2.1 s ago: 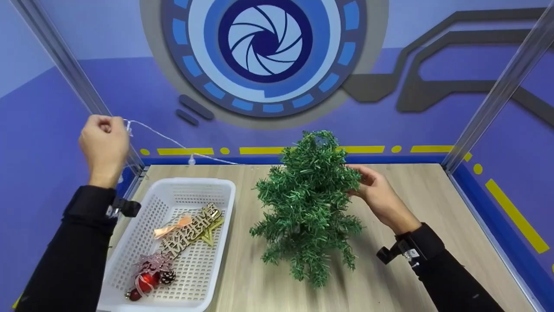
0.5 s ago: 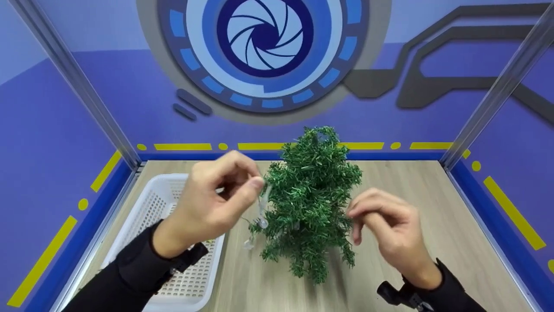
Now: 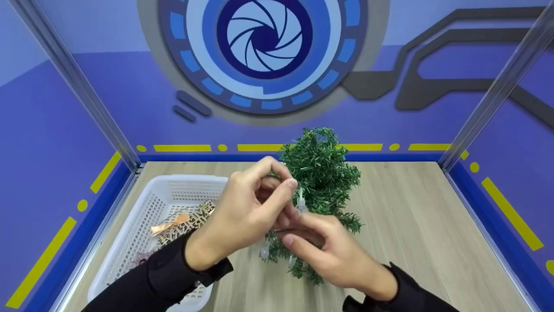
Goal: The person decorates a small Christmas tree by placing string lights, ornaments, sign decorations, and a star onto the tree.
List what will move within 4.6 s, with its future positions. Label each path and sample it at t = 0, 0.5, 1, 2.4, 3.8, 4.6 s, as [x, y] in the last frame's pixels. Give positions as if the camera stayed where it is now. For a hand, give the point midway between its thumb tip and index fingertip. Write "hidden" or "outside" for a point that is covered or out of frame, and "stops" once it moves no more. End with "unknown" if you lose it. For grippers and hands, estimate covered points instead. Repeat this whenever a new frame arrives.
clear string lights: [299, 208] [305, 217] [327, 217] [349, 208] [358, 216] [359, 199]
left hand: [297, 190] [288, 210] [287, 222] [273, 238] [279, 236] [279, 229]
right hand: [287, 230] [329, 239] [372, 232] [449, 186] [478, 176] [472, 113]

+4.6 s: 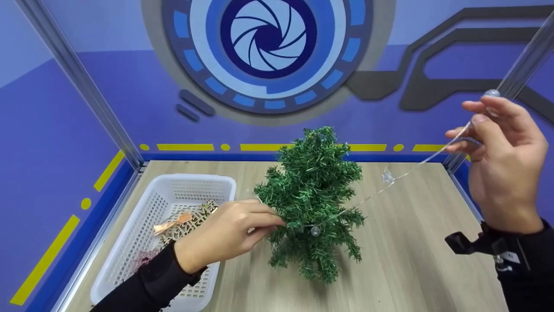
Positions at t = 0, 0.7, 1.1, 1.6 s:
clear string lights: [364, 200] [367, 174] [368, 174] [354, 177]
left hand: [282, 230] [282, 227] [278, 216] [270, 151]
right hand: [481, 114] [455, 83] [423, 76] [363, 83]

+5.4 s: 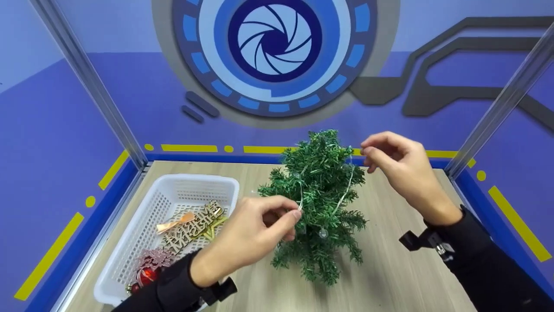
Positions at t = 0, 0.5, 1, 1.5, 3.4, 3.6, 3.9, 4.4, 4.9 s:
left hand: [305, 218] [312, 228] [317, 237] [316, 232] [173, 271] [162, 272] [159, 279] [142, 280] [145, 283]
right hand: [367, 152] [379, 169] [378, 177] [374, 193] [378, 226] [376, 228] stops

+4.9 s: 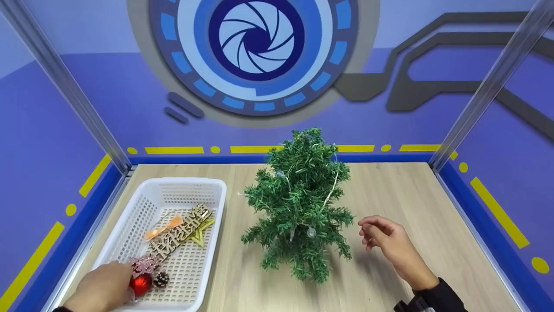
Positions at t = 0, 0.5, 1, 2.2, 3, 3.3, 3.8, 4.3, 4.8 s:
large red ribbed bauble: [141, 283] [141, 283] [141, 283] [155, 278] [154, 274] [158, 268] [185, 247] [212, 249] [301, 286]
left hand: [131, 292] [140, 282] [151, 285] [162, 275] [164, 276] [170, 268] [191, 243] [213, 247] [294, 287]
right hand: [363, 227] [364, 229] [364, 229] [363, 230] [364, 231] [365, 232] [367, 229] [361, 238] [330, 260]

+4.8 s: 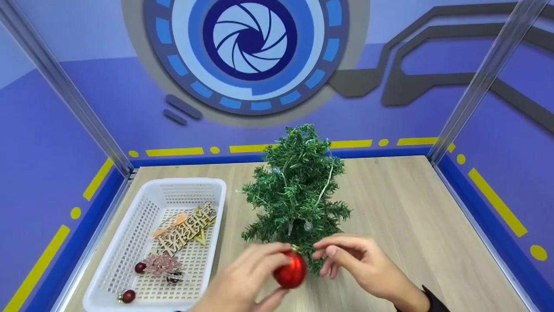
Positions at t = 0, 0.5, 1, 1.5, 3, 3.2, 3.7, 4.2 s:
large red ribbed bauble: [289, 270] [304, 281] [303, 287] [304, 285] [313, 302] [317, 299] [325, 293] [341, 266]
left hand: [292, 278] [308, 289] [307, 292] [308, 292] [316, 295] [316, 291] [319, 285] [334, 250]
right hand: [327, 252] [324, 265] [325, 264] [319, 268] [322, 288] [321, 285] [330, 279] [344, 244]

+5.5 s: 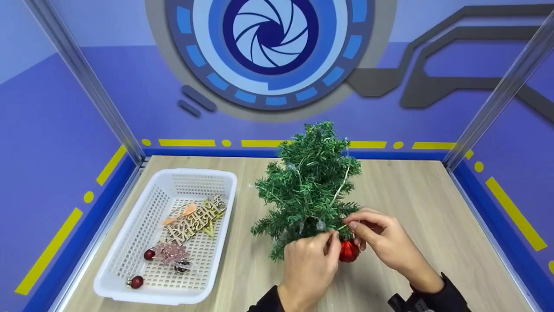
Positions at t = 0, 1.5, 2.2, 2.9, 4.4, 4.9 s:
small dark red bauble: [137, 282] [137, 282] hidden hidden [294, 263] [301, 266]
left hand: [340, 239] [251, 240] [158, 265] [149, 280] [301, 268] [308, 272]
right hand: [351, 226] [371, 232] [372, 237] [372, 237] [325, 264] [326, 266]

